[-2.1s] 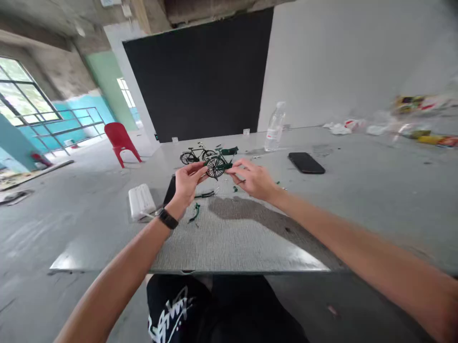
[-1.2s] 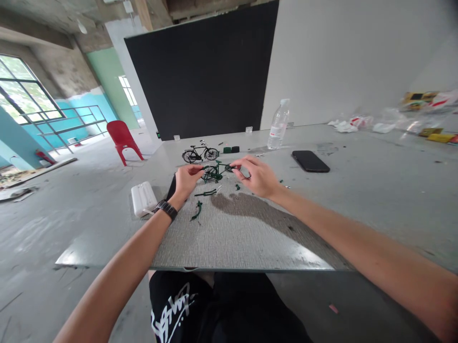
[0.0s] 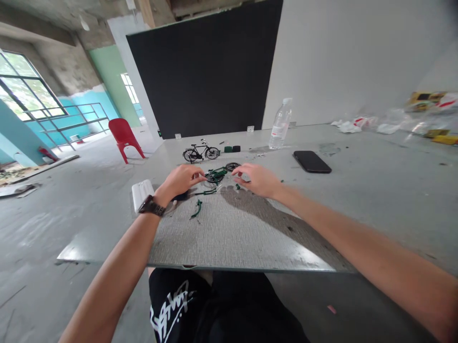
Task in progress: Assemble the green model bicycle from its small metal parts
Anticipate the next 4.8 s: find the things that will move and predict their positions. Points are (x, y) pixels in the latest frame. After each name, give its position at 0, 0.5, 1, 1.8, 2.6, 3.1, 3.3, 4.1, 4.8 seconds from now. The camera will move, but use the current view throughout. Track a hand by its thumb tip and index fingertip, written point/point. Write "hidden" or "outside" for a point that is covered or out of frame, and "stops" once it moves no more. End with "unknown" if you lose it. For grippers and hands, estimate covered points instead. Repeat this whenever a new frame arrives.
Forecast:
green forked metal strut: (205, 192) (205, 192) (211, 193) (230, 185) (233, 182) (234, 180) (236, 180) (242, 166) (240, 172)
curved green mudguard piece: (198, 210) (198, 210) (198, 210) (198, 210) hidden hidden hidden (237, 171) (232, 170)
left hand: (207, 178)/(206, 177) (207, 183)/(204, 185) (208, 193)/(207, 194) (219, 181)/(221, 188) (235, 180)/(236, 181) (200, 212)/(200, 215) (202, 204)/(206, 201) (237, 175)/(238, 169) (231, 171)/(230, 166)
right hand: (234, 178)/(232, 176) (235, 186)/(233, 189) (236, 184)/(232, 185) (230, 189)/(230, 187) (236, 184)/(230, 182) (232, 183)/(229, 178) (233, 182)/(229, 177) (241, 173)/(238, 164) (238, 178)/(234, 169)

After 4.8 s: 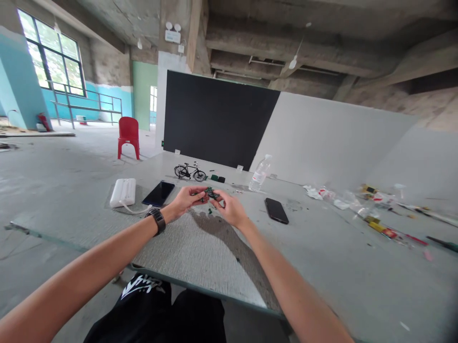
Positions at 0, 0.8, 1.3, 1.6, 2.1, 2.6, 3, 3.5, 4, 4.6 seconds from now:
green forked metal strut: (215, 196) (217, 192) (215, 197) (212, 197) (210, 198) (210, 195) (210, 193) (209, 193) (199, 189) (201, 190)
curved green mudguard piece: (208, 192) (210, 194) (209, 195) (207, 196) (204, 197) (207, 197) (207, 195) (202, 194) (197, 192) (198, 193)
left hand: (207, 193)/(208, 189) (209, 200)/(211, 190) (211, 202)/(211, 194) (211, 204)/(210, 191) (207, 200)/(209, 188) (208, 200)/(212, 192) (207, 198)/(207, 200) (208, 195)/(206, 200) (202, 190)/(197, 198) (204, 191)/(194, 200)
right hand: (212, 201)/(211, 193) (212, 195)/(215, 195) (210, 195)/(215, 199) (213, 195)/(217, 196) (211, 197)/(214, 197) (214, 196)/(212, 194) (213, 194)/(211, 192) (212, 194)/(209, 191) (219, 190)/(224, 187) (221, 193)/(218, 195)

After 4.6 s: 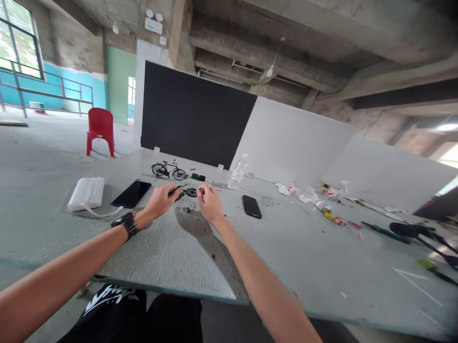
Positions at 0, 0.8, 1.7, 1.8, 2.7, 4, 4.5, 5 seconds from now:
right hand: (199, 190)/(197, 192) (200, 196)/(195, 197) (200, 202)/(196, 204) (201, 202)/(197, 202) (207, 198)/(203, 198) (186, 203)/(183, 204) stops

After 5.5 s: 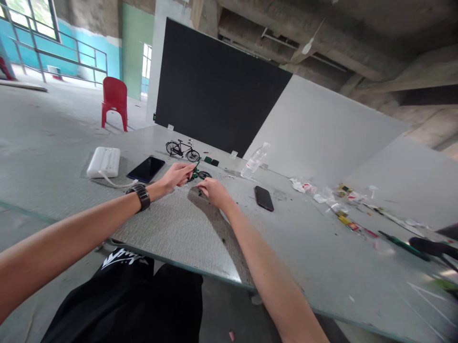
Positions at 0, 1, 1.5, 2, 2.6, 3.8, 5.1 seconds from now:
green forked metal strut: (196, 167) (198, 172) (197, 170) (198, 171) (197, 172) (199, 174) (199, 176)
left hand: (198, 163)/(189, 178) (198, 168)/(190, 178) (196, 168)/(188, 177) (198, 170)/(189, 179) (197, 169)/(189, 179) (198, 171)/(190, 181) (200, 174)/(190, 183)
right hand: (201, 187)/(195, 189) (206, 176)/(199, 174) (206, 176)/(199, 173) (206, 177)/(198, 174) (205, 178)/(200, 174) (205, 177)/(202, 178) (202, 178)/(201, 180)

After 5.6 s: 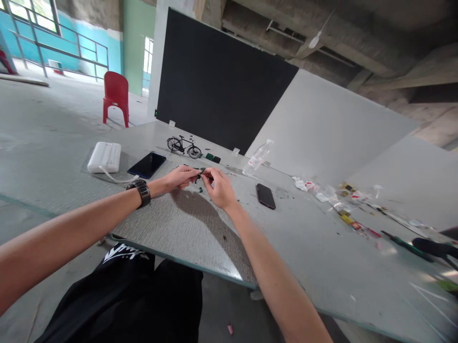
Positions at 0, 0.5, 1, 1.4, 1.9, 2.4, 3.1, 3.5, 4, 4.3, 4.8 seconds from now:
left hand: (201, 170)/(192, 180) (202, 172)/(192, 183) (201, 173)/(192, 183) (200, 174)/(192, 184) (200, 175)/(191, 185) (200, 176)/(190, 186) (197, 179)/(190, 186) (199, 177)/(190, 186) (201, 174)/(192, 183) stops

